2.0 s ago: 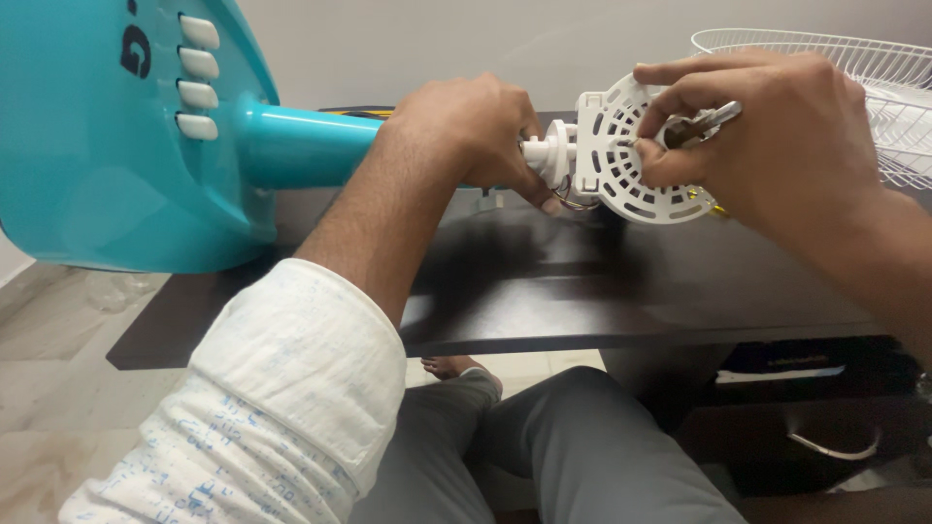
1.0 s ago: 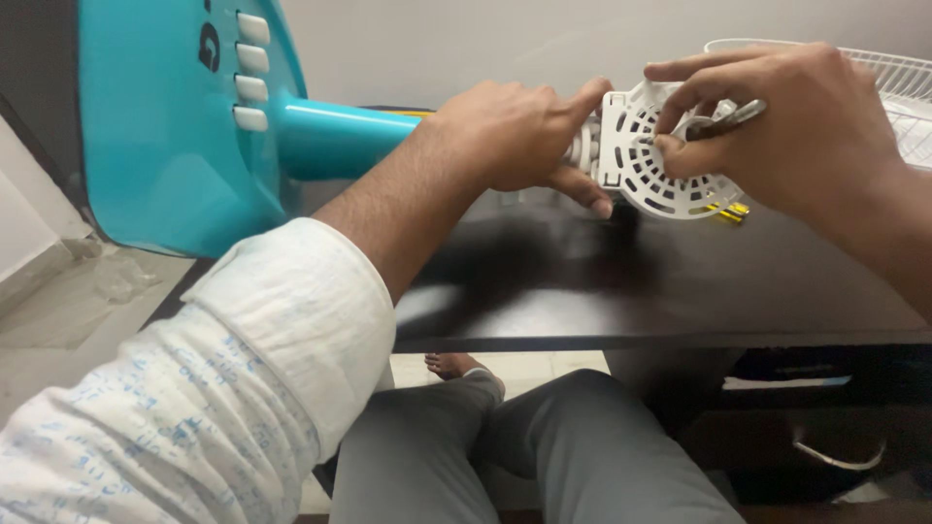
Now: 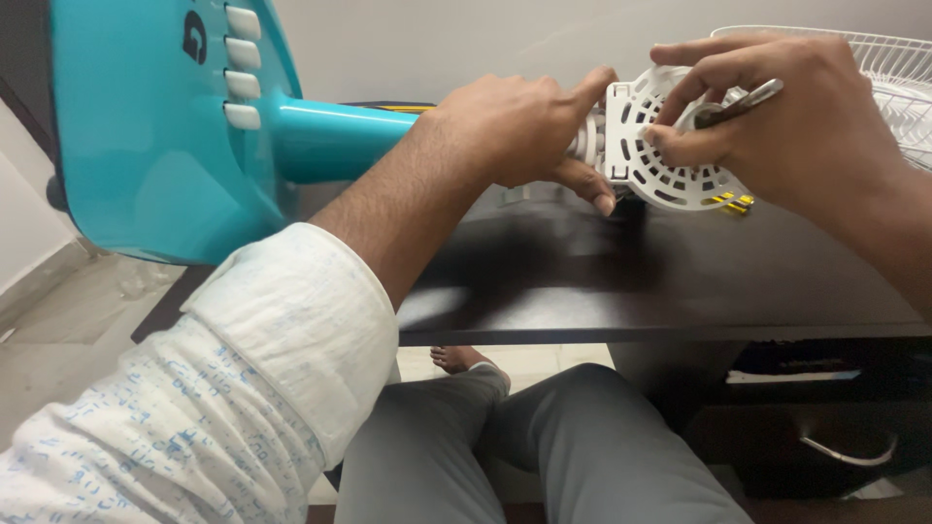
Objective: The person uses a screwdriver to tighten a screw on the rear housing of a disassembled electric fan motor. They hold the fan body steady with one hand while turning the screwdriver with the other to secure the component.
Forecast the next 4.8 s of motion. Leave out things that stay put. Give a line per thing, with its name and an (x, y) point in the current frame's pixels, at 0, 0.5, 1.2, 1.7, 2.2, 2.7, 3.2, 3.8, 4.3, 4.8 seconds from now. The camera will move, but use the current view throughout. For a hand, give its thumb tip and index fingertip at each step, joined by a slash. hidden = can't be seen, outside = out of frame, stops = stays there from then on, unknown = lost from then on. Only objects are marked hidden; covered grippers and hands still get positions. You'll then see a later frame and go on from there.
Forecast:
small metal screw: (641, 132) (645, 131) (645, 127) (639, 126) (643, 124) (650, 132) (654, 130) (647, 137) (650, 144) (658, 149)
left hand: (605, 213)/(599, 76) (607, 208)/(597, 68) (606, 211)/(597, 79) (605, 216)/(599, 78) (605, 209)/(592, 86) (601, 216)/(601, 85) (601, 214)/(605, 79) (595, 218)/(602, 89) (593, 220)/(603, 95) (592, 219)/(596, 97)
right hand: (659, 137)/(671, 118) (662, 135)/(674, 98) (665, 130)/(667, 116) (654, 135)/(672, 119) (658, 140)/(678, 102) (661, 138)/(675, 117) (659, 135)/(673, 118) (658, 153)/(676, 143) (648, 162)/(672, 146) (649, 160)/(667, 155)

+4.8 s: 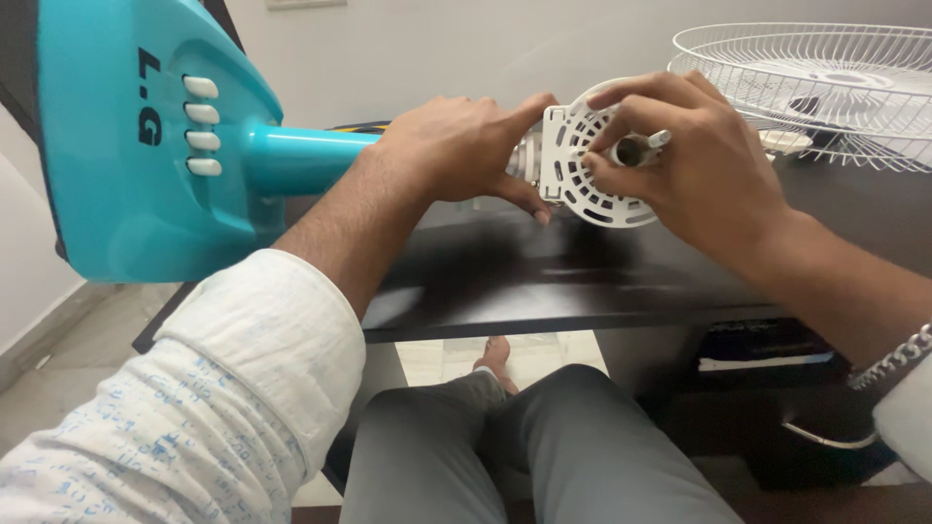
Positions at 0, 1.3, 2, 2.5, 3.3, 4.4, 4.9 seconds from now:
teal table fan body with white motor housing: (291, 160) (272, 158) (283, 165) stops
yellow screwdriver: (666, 197) (666, 197) (683, 177) (686, 159) (694, 112) (696, 92) (683, 79)
small metal screw: (584, 160) (558, 150) stops
left hand: (547, 224)/(543, 110) (524, 218)/(511, 102) (537, 225)/(532, 98) (541, 224)/(531, 107) (545, 215)/(527, 100) stops
right hand: (593, 166)/(609, 160) (672, 207)/(682, 165) (673, 176)/(694, 193) (689, 176)/(692, 173) (726, 118)/(719, 97) (704, 110)/(698, 79) (684, 116)/(689, 55)

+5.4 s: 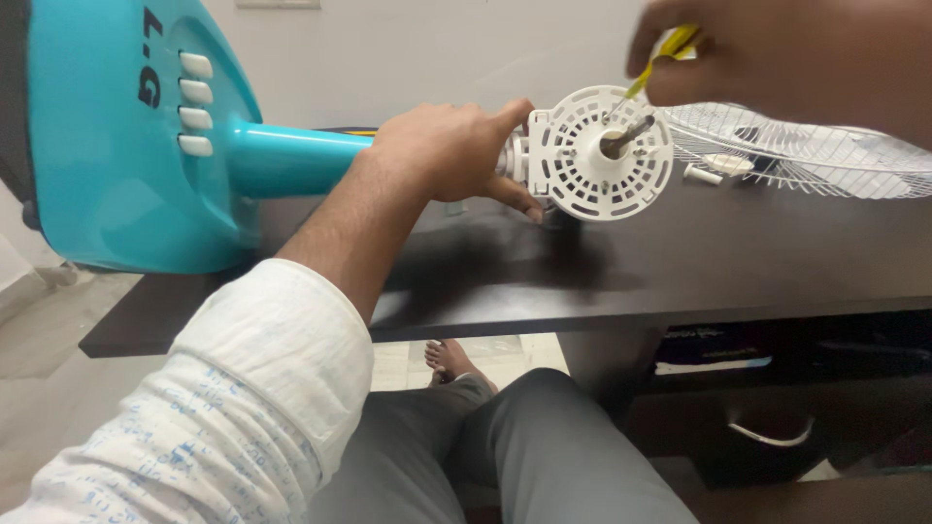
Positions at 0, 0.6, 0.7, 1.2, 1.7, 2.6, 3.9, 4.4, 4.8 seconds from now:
yellow screwdriver: (655, 64) (641, 95) (650, 94) (656, 101) (661, 97) (663, 106) (655, 99) (663, 83) (661, 91)
small metal screw: (606, 118) (616, 124) (616, 129) (621, 130) (619, 133) (624, 128) (615, 126) stops
right hand: (665, 99)/(669, 72) (672, 83)/outside (662, 95)/(652, 9) (684, 78)/(663, 27) (683, 83)/(677, 32) (673, 71)/(663, 25) (659, 88)/(663, 33) (684, 89)/(687, 13) (692, 80)/(689, 13)

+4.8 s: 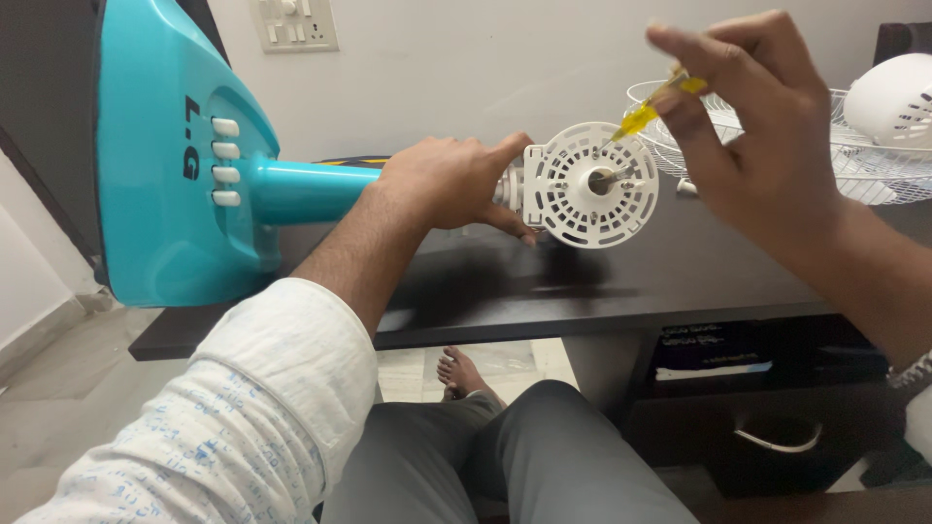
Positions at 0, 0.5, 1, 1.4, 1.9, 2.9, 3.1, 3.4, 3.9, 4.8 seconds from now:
yellow screwdriver: (642, 115) (640, 101) (631, 105) (626, 112) (628, 106) (641, 141) (628, 142) (615, 142) (660, 120) (698, 166)
right hand: (671, 104)/(662, 46) (673, 88)/(650, 37) (649, 75)/(637, 47) (630, 109)/(635, 70) (624, 91)/(651, 60) (669, 157)/(704, 145) (651, 140)/(687, 149) (633, 131)/(664, 128) (665, 108)/(683, 133) (687, 186)/(697, 159)

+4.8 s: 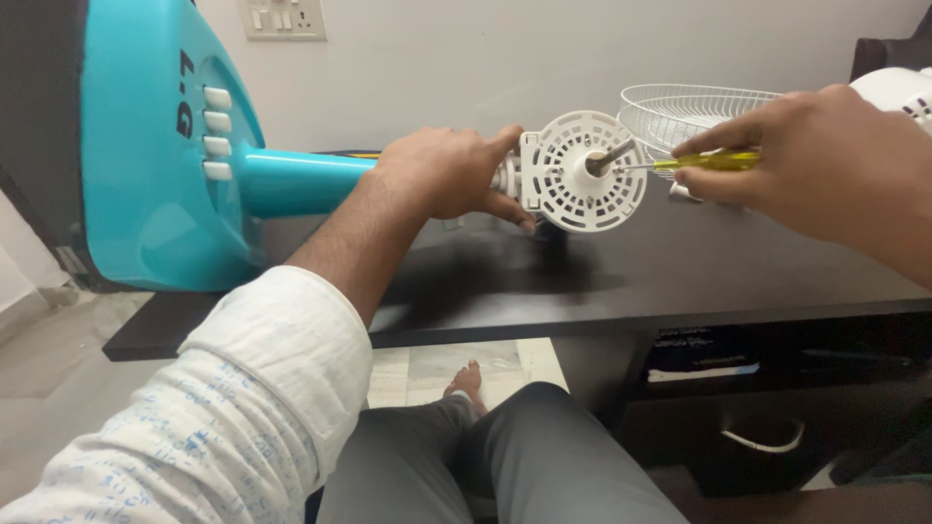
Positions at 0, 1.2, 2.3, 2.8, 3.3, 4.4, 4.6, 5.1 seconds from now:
yellow screwdriver: (696, 163) (673, 123) (673, 126) (673, 125) (676, 131) (679, 127) (673, 130) (668, 141)
right hand: (685, 183)/(694, 157) (662, 119)/(673, 60) (704, 108)/(694, 77) (697, 98)/(690, 65) (716, 99)/(708, 82) (727, 107)/(709, 69) (699, 114)/(696, 81) (691, 129)/(700, 98)

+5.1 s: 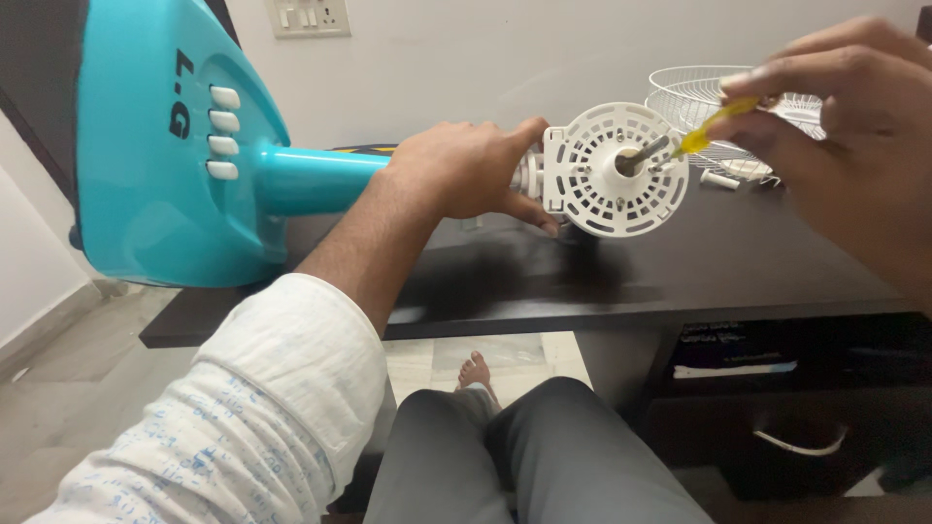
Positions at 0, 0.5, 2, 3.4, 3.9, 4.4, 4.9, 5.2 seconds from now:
yellow screwdriver: (703, 134) (706, 142) (714, 130) (688, 138) (704, 134) (664, 246) (677, 227) (678, 221)
left hand: (551, 236)/(532, 135) (552, 235)/(530, 137) (551, 235)/(529, 136) (552, 234)/(530, 133) (553, 234)/(529, 121) (534, 226)/(518, 117) (531, 235)/(516, 124) (536, 234)/(522, 123)
right hand: (731, 120)/(742, 85) (722, 142)/(729, 91) (725, 136)/(737, 73) (708, 134)/(707, 89) (686, 143)/(717, 102) (655, 273)/(669, 241) (666, 251)/(684, 213) (661, 242)/(678, 201)

